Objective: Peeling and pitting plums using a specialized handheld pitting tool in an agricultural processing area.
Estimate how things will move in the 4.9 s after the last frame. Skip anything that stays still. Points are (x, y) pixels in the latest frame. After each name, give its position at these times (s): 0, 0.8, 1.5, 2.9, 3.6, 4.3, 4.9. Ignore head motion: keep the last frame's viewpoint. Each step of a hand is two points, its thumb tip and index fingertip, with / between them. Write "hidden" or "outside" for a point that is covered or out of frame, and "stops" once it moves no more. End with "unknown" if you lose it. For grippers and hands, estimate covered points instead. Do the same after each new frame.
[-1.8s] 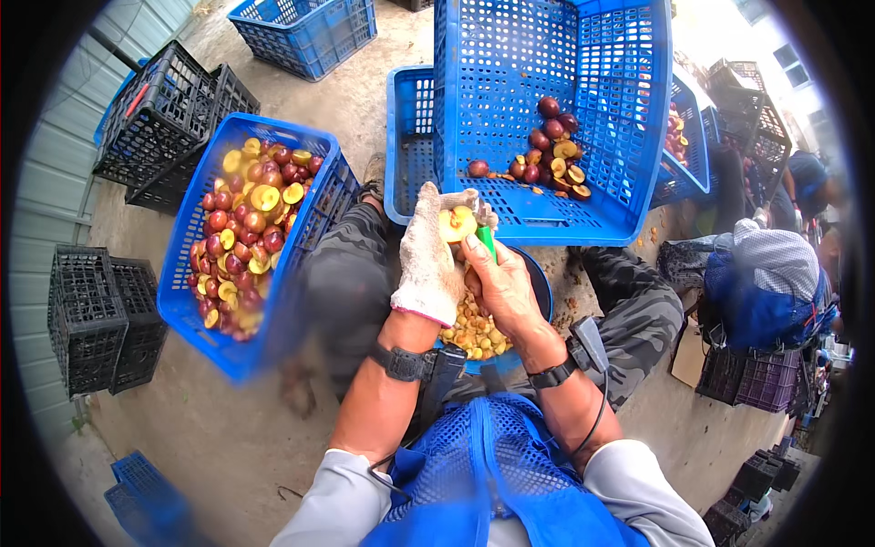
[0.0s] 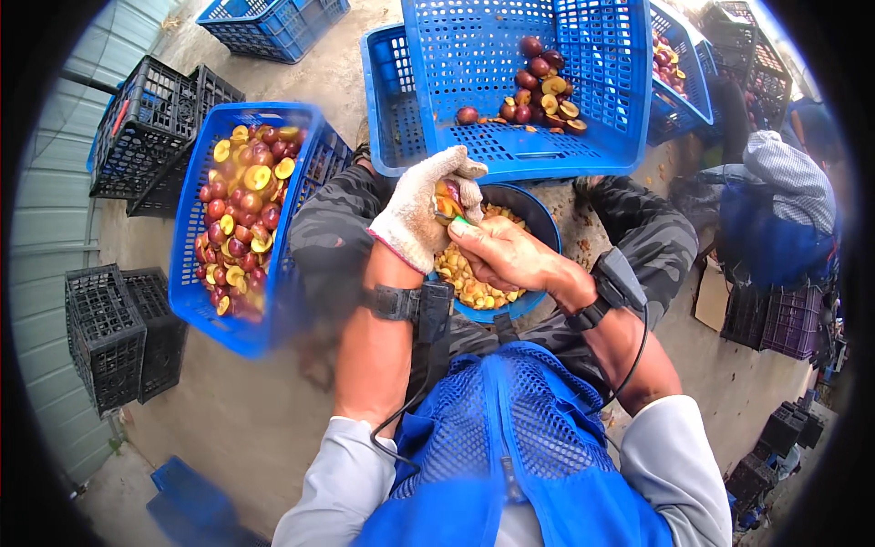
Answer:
green-handled pitting tool: (462, 223) (526, 280) (488, 145) (466, 210) (466, 250) (524, 120) (477, 183)
red plum half: (466, 116) (466, 116) hidden (441, 193) (447, 212) hidden hidden
left hand: (463, 150)/(478, 172) (439, 160)/(457, 172) (382, 232)/(385, 211) (403, 149)/(455, 162) (447, 150)/(463, 192) (359, 203)/(357, 185) (431, 177)/(450, 157)
right hand: (460, 228)/(486, 274) (522, 292)/(546, 282) (501, 161)/(509, 154) (469, 224)/(482, 230) (465, 235)/(484, 283) (522, 136)/(540, 129) (467, 230)/(465, 196)

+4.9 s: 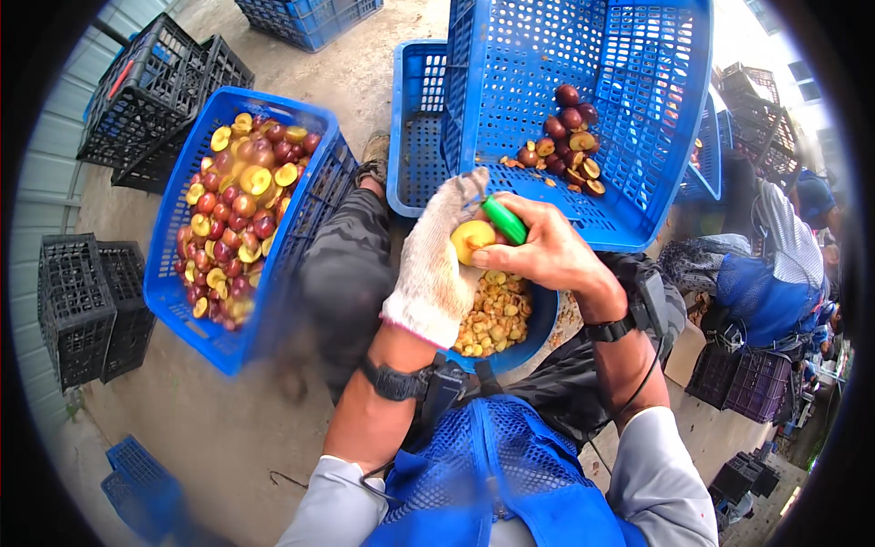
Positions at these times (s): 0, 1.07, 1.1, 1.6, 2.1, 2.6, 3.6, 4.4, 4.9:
green-handled pitting tool: (500, 216) (484, 280) (483, 284) (585, 159) (571, 138) (500, 207) (466, 268) (572, 157) (549, 171)
red plum half: hidden hidden hidden hidden (552, 144) (452, 197) (459, 219) hidden hidden
left hand: (457, 202)/(478, 184) (497, 201)/(522, 202) (501, 204)/(527, 206) (202, 199)/(169, 192) (404, 221)/(417, 200) (436, 167)/(464, 165) (482, 189)/(511, 193) (414, 216)/(416, 193) (458, 172)/(480, 166)
right hand: (484, 263)/(485, 227) (480, 269)/(496, 313) (480, 270)/(501, 316) (581, 174)/(590, 175) (554, 150)/(554, 145) (498, 224)/(505, 218) (469, 258)/(485, 299) (570, 167)/(583, 162) (525, 189)/(537, 196)

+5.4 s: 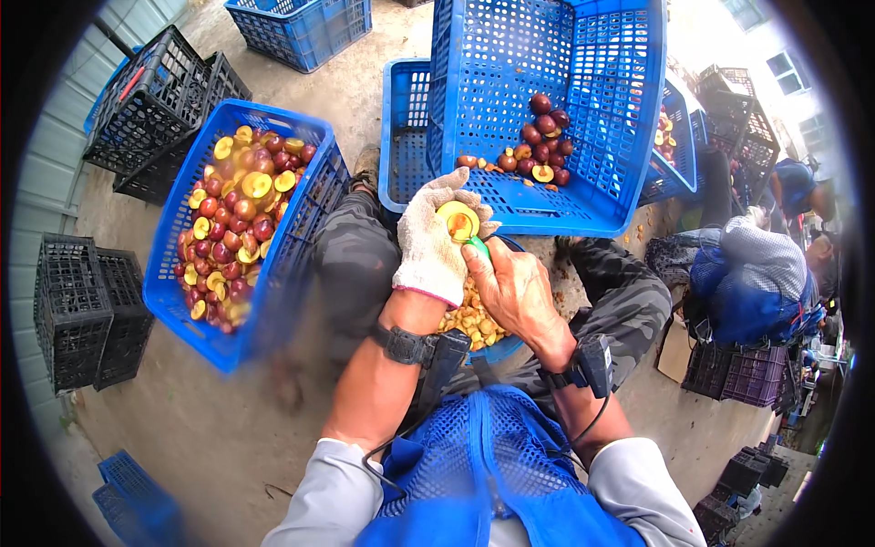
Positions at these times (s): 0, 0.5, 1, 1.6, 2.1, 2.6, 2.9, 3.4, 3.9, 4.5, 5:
green-handled pitting tool: (476, 246) (465, 267) (511, 319) (539, 186) (464, 205) (452, 247) (445, 252) (444, 272) (549, 182) (531, 169) (471, 203)
red plum half: (457, 222) (458, 234) (373, 202) hidden hidden hidden hidden hidden hidden hidden hidden
red plum half: (543, 174) (543, 174) (543, 174) (487, 190) (438, 206) (433, 220) (434, 226) (436, 236) hidden hidden hidden
left hand: (451, 191)/(466, 177) (466, 207)/(488, 198) (366, 167)/(374, 154) (389, 243)/(396, 225) (411, 184)/(446, 180) (423, 187)/(439, 176) (435, 196)/(452, 194) (458, 214)/(480, 206) (251, 198)/(235, 177) (383, 240)/(395, 224) (403, 185)/(440, 173)
right hand: (475, 257)/(489, 265) (471, 262)/(475, 305) (510, 334)/(530, 324) (548, 201)/(557, 201) (443, 214)/(444, 209) (448, 264)/(458, 271) (445, 256)/(446, 288) (439, 284)/(451, 302) (543, 198)/(557, 199) (532, 186)/(540, 179) (449, 225)/(451, 227)

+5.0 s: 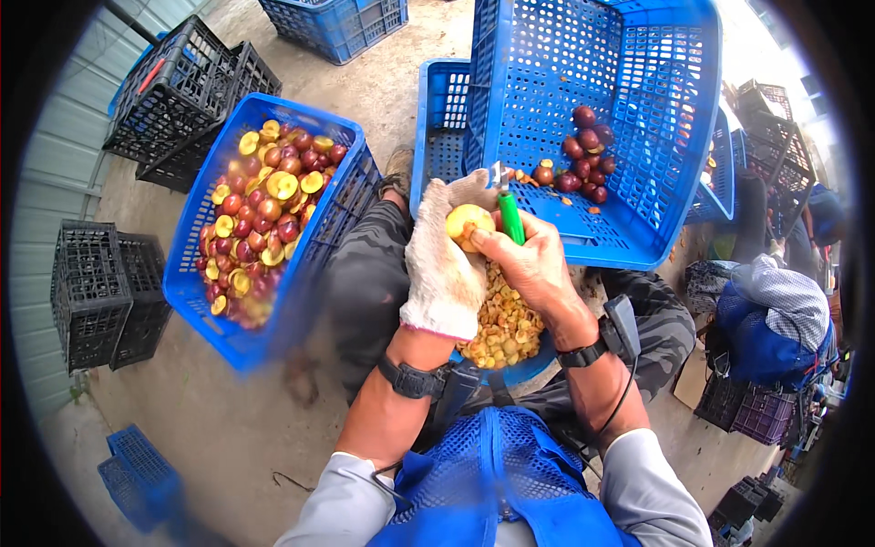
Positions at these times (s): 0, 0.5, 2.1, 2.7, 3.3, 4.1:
green-handled pitting tool: (509, 213) (485, 252) (541, 183) (531, 226) (495, 257) (488, 288)
red plum half: (543, 175) (543, 175) hidden (483, 233) (479, 235) (484, 254)
left hand: (439, 191)/(478, 181) (461, 192)/(476, 175) (360, 249)/(373, 229) (456, 201)/(491, 188) (440, 188)/(488, 202) (486, 192)/(497, 230)
right hand: (485, 235)/(487, 237) (480, 271)/(494, 273) (535, 202)/(558, 190) (499, 250)/(513, 228) (495, 266)/(507, 274) (492, 274)/(500, 318)

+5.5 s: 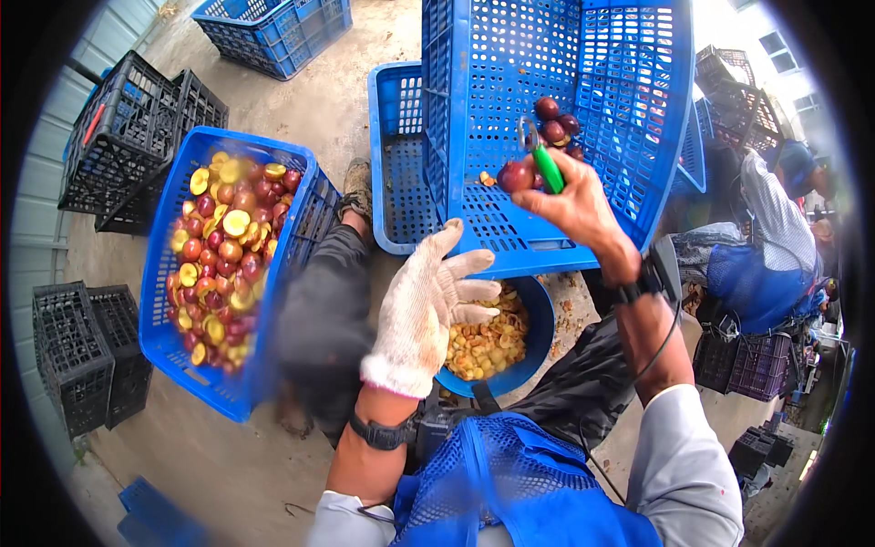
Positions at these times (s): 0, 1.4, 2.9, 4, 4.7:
green-handled pitting tool: (545, 165) (474, 303) (512, 211) (463, 288) (515, 177)
red plum half: (515, 176) (469, 275) hidden hidden hidden
red plum half: hidden hidden (448, 218) (459, 242) hidden
left hand: (433, 242)/(476, 241) (483, 217)/(506, 213) (422, 187)/(446, 180) (467, 208)/(496, 208) (407, 244)/(410, 224)
right hand: (524, 200)/(528, 182) (474, 283)/(483, 325) (515, 207)/(490, 229) (464, 272)/(465, 322) (513, 200)/(529, 185)

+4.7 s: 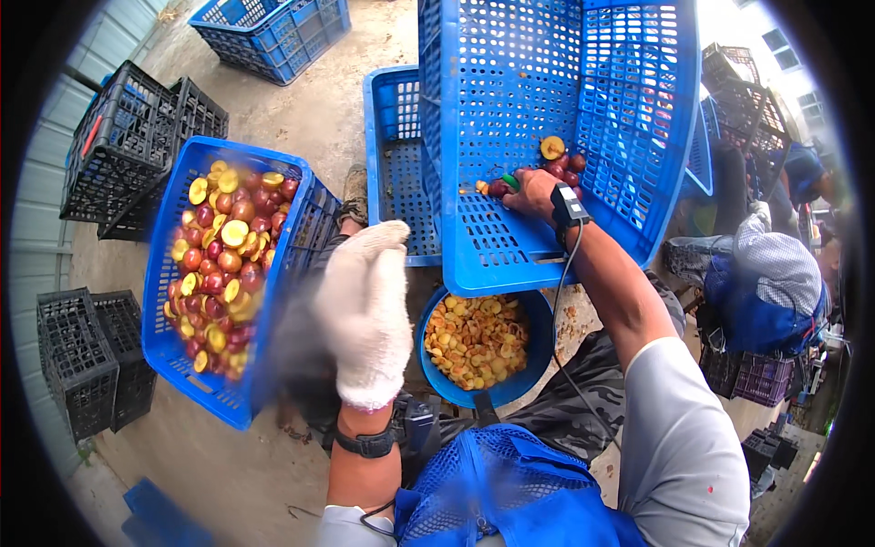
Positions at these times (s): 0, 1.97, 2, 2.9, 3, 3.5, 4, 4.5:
green-handled pitting tool: (509, 181) (544, 268) (555, 233) (507, 239) (514, 249) (466, 270) (478, 296) (493, 323)
red plum half: hidden (311, 228) (270, 231) hidden hidden hidden hidden hidden
red plum half: hidden hidden hidden (465, 231) (459, 239) (446, 239) (458, 253) (448, 260)
left hand: (393, 258)/(397, 237) (282, 203)/(282, 188) (234, 208)/(230, 193) (429, 223)/(487, 226) (424, 218)/(470, 219) (418, 203)/(448, 206) (446, 204)/(470, 217) (419, 198)/(446, 211)
right hand: (508, 204)/(524, 188) (529, 288)/(537, 287) (539, 255)/(545, 260) (496, 259)/(498, 224) (493, 265)/(497, 240) (467, 281)/(476, 278) (482, 278)/(488, 325) (491, 327)/(518, 347)

